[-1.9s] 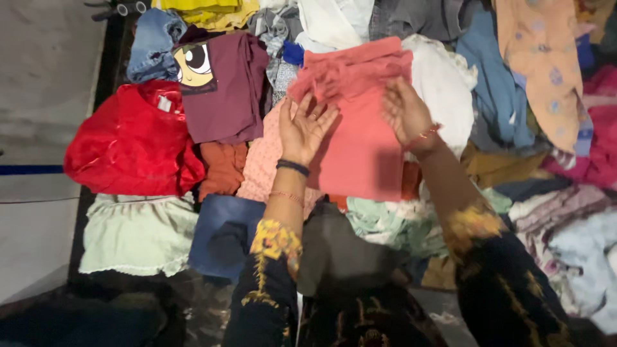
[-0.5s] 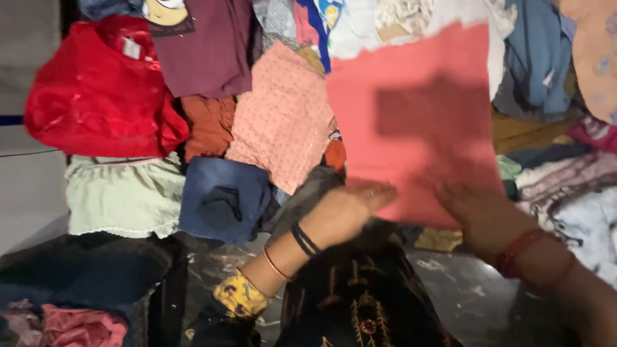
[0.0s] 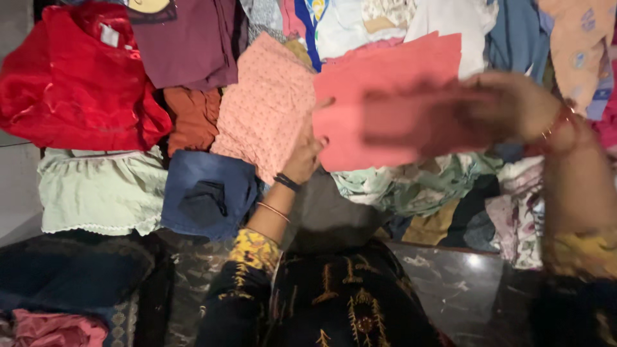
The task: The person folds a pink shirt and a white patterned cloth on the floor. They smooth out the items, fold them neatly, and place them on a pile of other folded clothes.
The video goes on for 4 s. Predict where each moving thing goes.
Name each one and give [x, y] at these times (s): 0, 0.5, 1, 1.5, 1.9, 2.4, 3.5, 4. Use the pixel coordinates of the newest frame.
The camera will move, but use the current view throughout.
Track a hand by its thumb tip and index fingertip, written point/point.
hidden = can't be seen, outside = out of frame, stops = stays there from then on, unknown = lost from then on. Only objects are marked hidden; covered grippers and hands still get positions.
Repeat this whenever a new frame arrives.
coral pink collared shirt: [395, 106] [375, 109] [363, 110] [371, 111] [385, 115] [452, 168] [318, 191] [275, 74]
left hand: [341, 153]/[345, 134] [325, 136]/[328, 129] [312, 115]/[300, 104] [305, 124]/[296, 100] [331, 158]/[312, 142] [321, 222]/[330, 199] [306, 234]/[299, 219] [269, 114]/[252, 107]
right hand: [469, 121]/[458, 99] [433, 140]/[429, 115] [414, 107]/[427, 109] [353, 165]/[339, 125] [369, 144]/[362, 114] [482, 183]/[477, 172] [364, 186]/[347, 189] [308, 77]/[306, 84]

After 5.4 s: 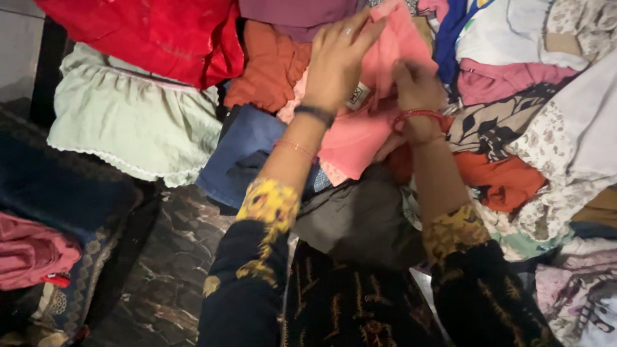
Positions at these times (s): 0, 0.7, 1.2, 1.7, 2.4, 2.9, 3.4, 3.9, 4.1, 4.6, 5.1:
coral pink collared shirt: [371, 96] [371, 98] [347, 105] [347, 105] [347, 105] [347, 105] [347, 105] [347, 105] [347, 105] hidden hidden
white floral patterned garment: [577, 130] [577, 130] [577, 130] [577, 130] [577, 130] outside outside [414, 302] outside [416, 321] [413, 324]
left hand: [355, 58]/[374, 29] [360, 107]/[358, 75] [324, 138]/[310, 116] [321, 129]/[308, 109] [430, 246]/[437, 211] [468, 304]/[490, 286] outside/[446, 315] [372, 270]/[369, 245] [350, 286]/[339, 268] [425, 332]/[430, 322] [405, 325]/[413, 335]
right hand: [399, 72]/[399, 68] [377, 88]/[403, 59] [307, 104]/[321, 65] [305, 96]/[318, 59] [535, 176]/outside outside outside outside/[499, 344] outside outside outside/[433, 346]

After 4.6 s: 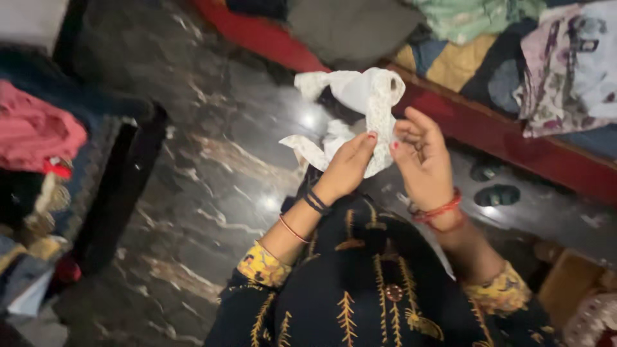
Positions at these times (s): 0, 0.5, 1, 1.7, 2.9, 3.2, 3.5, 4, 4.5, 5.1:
white floral patterned garment: [362, 111] [362, 135] [368, 147] [392, 155] [386, 165] [356, 146] [348, 144] [370, 159] [369, 156] [354, 154]
left hand: [373, 138]/[381, 146] [356, 145]/[365, 167] [305, 136]/[323, 132] [358, 155]/[367, 131] [341, 161]/[362, 147] [339, 166]/[362, 135] [346, 166]/[358, 132] [358, 162]/[363, 146] [343, 148]/[363, 136] [362, 167]/[370, 147]
right hand: [400, 143]/[408, 114] [364, 168]/[379, 145] [422, 124]/[400, 123] [397, 150]/[388, 135] [430, 122]/[402, 123] [427, 124]/[437, 109] [371, 164]/[355, 146] [398, 136]/[388, 127] [411, 132]/[422, 117] [373, 165]/[369, 143]

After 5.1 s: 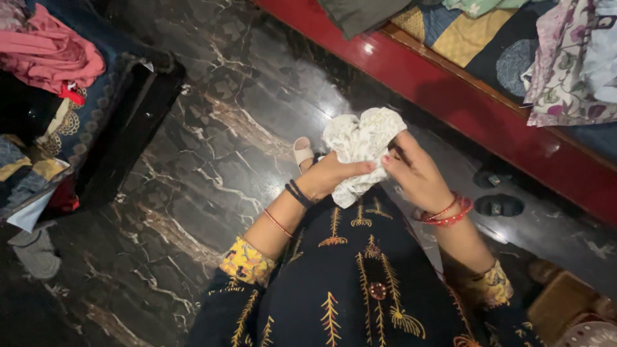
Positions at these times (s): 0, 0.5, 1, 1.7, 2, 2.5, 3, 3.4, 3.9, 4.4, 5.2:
white floral patterned garment: [362, 147] [391, 113] [438, 109] [371, 90] [337, 108] [385, 140] [371, 127] [345, 140] [393, 166] [397, 142] [384, 159]
left hand: [368, 161]/[380, 141] [366, 107]/[355, 130] [310, 101]/[288, 83] [342, 79]/[361, 103] [265, 98]/[279, 119] [342, 166]/[343, 153] [282, 115]/[304, 101] [379, 179]/[389, 171] [374, 231]/[388, 216] [315, 109]/[323, 110] [339, 169]/[344, 147]
right hand: [380, 160]/[379, 137] [429, 146]/[434, 139] [513, 93]/[518, 80] [382, 132]/[393, 106] [389, 107]/[367, 97] [429, 123]/[380, 103] [446, 117]/[463, 101] [344, 160]/[340, 151] [346, 153]/[343, 146] [461, 159]/[469, 153] [398, 129]/[388, 112]

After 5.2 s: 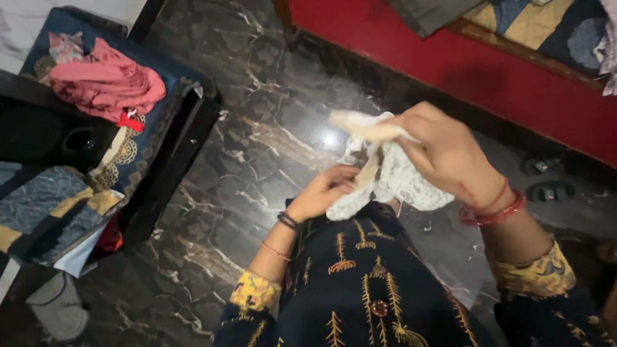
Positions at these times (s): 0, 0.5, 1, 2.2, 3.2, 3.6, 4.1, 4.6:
white floral patterned garment: [390, 172] [442, 170] [298, 138] [349, 184] [348, 175] [339, 155] [338, 161] [346, 149]
left hand: [349, 183]/[353, 161] [365, 160]/[362, 149] [359, 150]/[350, 137] [324, 151]/[321, 143] [342, 173]/[348, 163] [345, 177]/[349, 169] [342, 175]/[345, 166] [349, 181]/[348, 176]
right hand: [395, 144]/[383, 128] [591, 99]/[558, 112] [362, 150]/[353, 141] [409, 220]/[423, 212] [363, 170]/[354, 169] [358, 172]/[356, 172] [356, 170]/[353, 167] [395, 144]/[399, 136]

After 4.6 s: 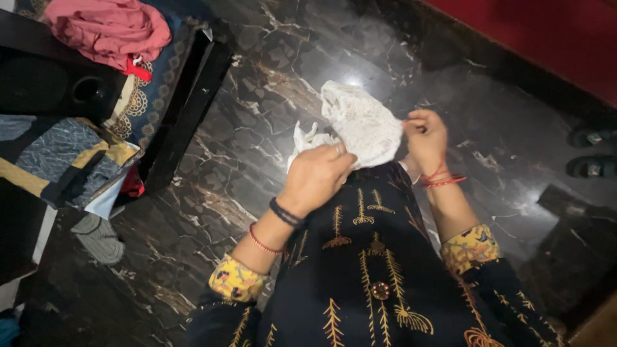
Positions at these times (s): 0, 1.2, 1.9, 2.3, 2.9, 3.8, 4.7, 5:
white floral patterned garment: [352, 127] [375, 125] [385, 141] [390, 156] [453, 129] [528, 4] outside outside
left hand: [352, 167]/[351, 162] [325, 150]/[338, 130] [305, 109]/[313, 99] [359, 141]/[364, 129] [364, 84]/[384, 70] outside outside outside
right hand: [407, 121]/[412, 113] [390, 204]/[363, 204] [429, 165]/[436, 140] [458, 181]/[464, 159] [538, 172]/[542, 154] outside outside outside

